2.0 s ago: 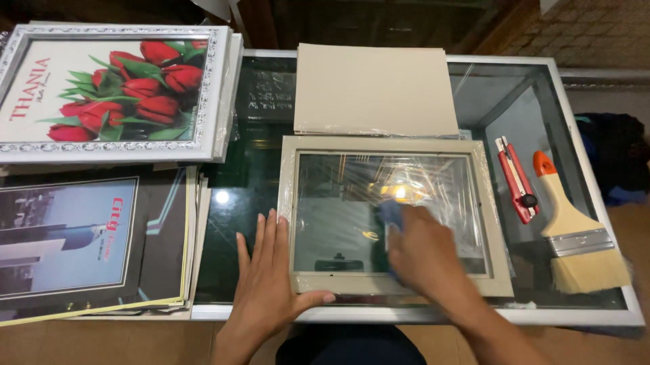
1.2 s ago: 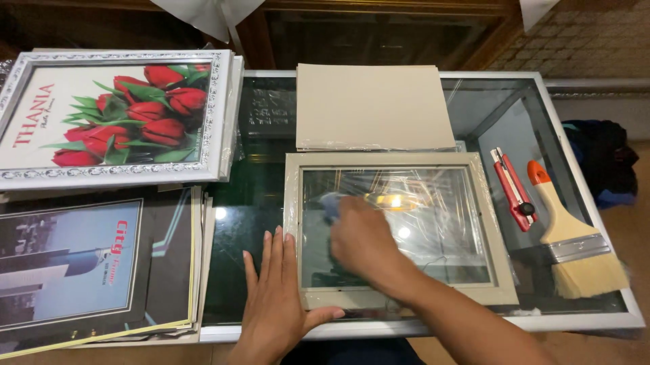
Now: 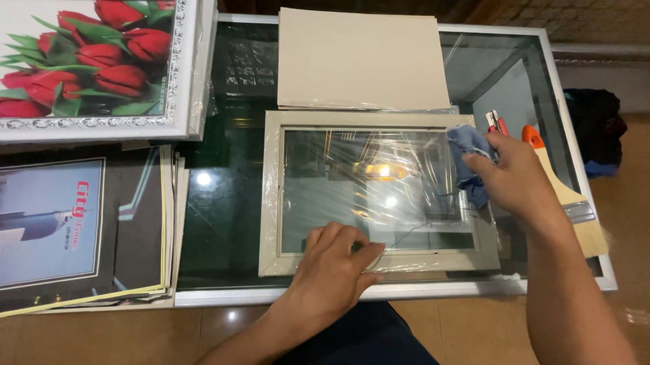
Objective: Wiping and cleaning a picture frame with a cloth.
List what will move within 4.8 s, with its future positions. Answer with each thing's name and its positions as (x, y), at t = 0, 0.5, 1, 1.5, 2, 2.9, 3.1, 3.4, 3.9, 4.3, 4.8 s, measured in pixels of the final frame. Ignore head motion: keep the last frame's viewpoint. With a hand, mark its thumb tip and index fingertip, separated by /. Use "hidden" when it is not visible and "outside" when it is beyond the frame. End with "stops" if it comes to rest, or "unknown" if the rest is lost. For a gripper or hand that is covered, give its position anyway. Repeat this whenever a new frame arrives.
blue denim cloth: (469, 160) (472, 143) (335, 144) (295, 229) (333, 152) (373, 233) (400, 217) (414, 135) (432, 221) (379, 289) (300, 173)
left hand: (374, 274)/(378, 251) (288, 315)/(274, 339) (302, 295)/(242, 230) (313, 278)/(259, 210) (349, 288)/(288, 205) (383, 282)/(350, 210) (385, 287)/(358, 210) (406, 279)/(393, 203) (442, 288)/(393, 202) (360, 285)/(389, 229) (295, 170)/(294, 148)
right hand: (468, 156)/(470, 161) (473, 147)/(476, 150) (349, 153)/(344, 145) (324, 235)/(298, 220) (346, 166)/(330, 151) (401, 243)/(375, 226) (420, 221)/(398, 206) (434, 143)/(417, 134) (440, 235)/(431, 210) (378, 282)/(364, 253) (438, 179)/(456, 148)

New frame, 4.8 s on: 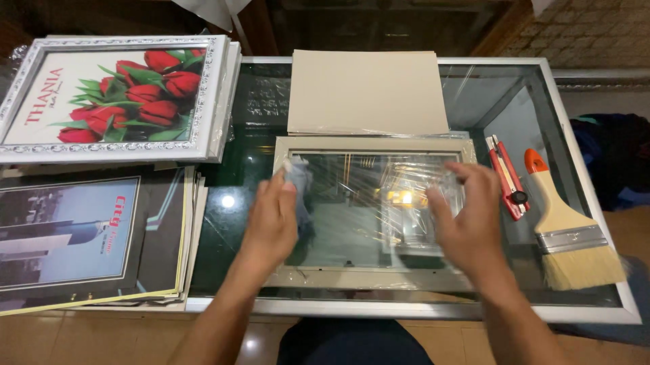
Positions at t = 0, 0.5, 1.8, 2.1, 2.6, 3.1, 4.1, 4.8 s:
blue denim cloth: (298, 188) (312, 155) (463, 227) (430, 243) (321, 217) (377, 252) (321, 222) (299, 160)
left hand: (291, 185)/(293, 166) (317, 168)/(309, 169) (443, 228)/(452, 228) (419, 238)/(431, 254) (306, 230)/(331, 221) (354, 246)/(370, 204) (320, 293)/(266, 214) (324, 292)/(265, 214)
right hand: (428, 195)/(446, 166) (464, 174)/(470, 171) (468, 171)/(476, 155) (469, 171)/(477, 154) (464, 176)/(482, 152) (386, 253)/(363, 224) (325, 210)/(325, 204) (308, 170)/(301, 158)

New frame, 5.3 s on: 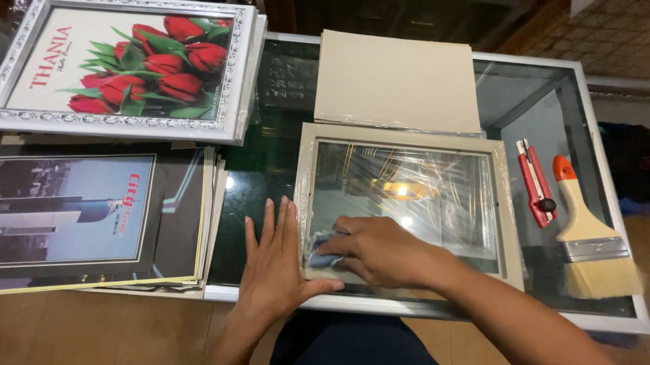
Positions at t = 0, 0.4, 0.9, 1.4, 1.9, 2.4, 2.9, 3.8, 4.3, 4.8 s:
blue denim cloth: (325, 250) (363, 160) (387, 190) (398, 238) (430, 158) (456, 248) (415, 163) (373, 217) (373, 271) (309, 144)
left hand: (342, 287)/(292, 205) (368, 298)/(315, 212) (379, 307)/(331, 213) (406, 294)/(372, 214) (436, 306)/(430, 219) (447, 312)/(419, 217) (308, 198)/(293, 174) (340, 226)/(329, 187) (352, 262)/(393, 238) (311, 152)/(295, 157)
right hand: (336, 257)/(317, 247) (376, 171)/(361, 157) (403, 203)/(384, 185) (415, 251)/(394, 236) (443, 171)/(430, 156) (463, 256)/(446, 233) (417, 180)/(426, 170) (371, 238)/(378, 206) (389, 273)/(425, 220) (481, 172)/(501, 147)

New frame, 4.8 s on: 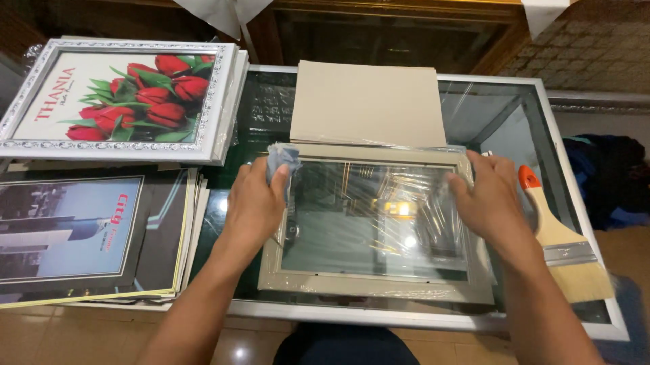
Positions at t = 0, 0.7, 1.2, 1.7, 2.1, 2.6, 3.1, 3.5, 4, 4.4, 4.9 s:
blue denim cloth: (282, 162) (325, 162) (401, 167) (454, 178) (457, 227) (417, 274) (317, 215) (388, 259) (394, 213) (328, 227) (299, 217)
left hand: (283, 170)/(271, 175) (332, 177)/(321, 173) (405, 190)/(398, 180) (442, 189)/(442, 176) (446, 244)/(449, 234) (396, 274)/(423, 276) (310, 231)/(325, 206) (366, 262)/(368, 241) (320, 304)/(272, 220) (318, 304)/(262, 219) (320, 305)/(265, 222)
right hand: (448, 183)/(467, 160) (462, 172)/(468, 165) (457, 174)/(463, 164) (465, 179)/(465, 165) (462, 180)/(470, 171) (461, 179)/(467, 181) (446, 187)/(463, 164) (393, 267)/(379, 238) (397, 230)/(400, 210) (333, 213)/(332, 197) (312, 222)/(308, 208)

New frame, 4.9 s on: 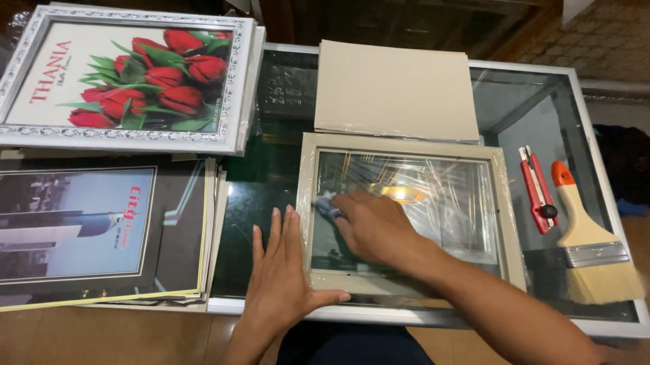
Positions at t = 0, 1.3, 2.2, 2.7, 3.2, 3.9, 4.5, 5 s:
blue denim cloth: (329, 209) (386, 289) (384, 258) (384, 253) (391, 255) (397, 271) (379, 220) (337, 152)
beige picture frame with glass: (409, 214) (409, 214) (409, 214) (409, 214) (409, 214) (409, 214) (409, 214) (396, 211)
left hand: (349, 299)/(296, 214) (355, 273)/(387, 228) (373, 259)/(377, 228) (363, 246)/(362, 221) (371, 247)/(372, 237) (386, 247)/(392, 237) (366, 209)/(357, 215) (337, 161)/(324, 162)
right hand: (344, 214)/(338, 199) (403, 302)/(399, 269) (404, 261)/(406, 241) (421, 257)/(428, 242) (426, 278)/(426, 274) (406, 231)/(401, 251) (381, 250)/(389, 220) (493, 170)/(493, 169)

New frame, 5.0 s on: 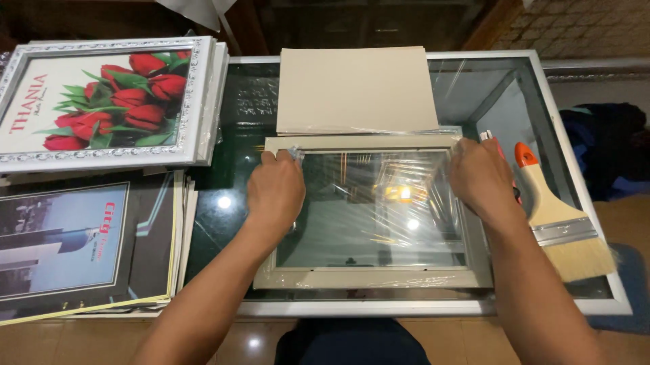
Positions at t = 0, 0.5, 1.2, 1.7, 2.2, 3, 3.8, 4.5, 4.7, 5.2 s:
blue denim cloth: (296, 157) (378, 153) (438, 164) (424, 250) (314, 224) (353, 228) (356, 212) (358, 211) (366, 219) (365, 219)
left hand: (297, 166)/(285, 168) (385, 173)/(373, 171) (435, 189)/(432, 186) (417, 251)/(419, 258) (311, 222)/(317, 191) (339, 229)/(334, 225) (343, 224)/(328, 220) (335, 211)/(333, 202) (346, 217)/(341, 198) (344, 228)/(324, 173)
right hand: (453, 160)/(457, 159) (461, 164)/(455, 151) (457, 169)/(456, 147) (455, 171)/(460, 147) (418, 197)/(428, 148) (371, 258)/(385, 218) (382, 245)/(415, 218) (378, 250)/(398, 251) (382, 259)/(406, 255) (380, 225)/(388, 214)

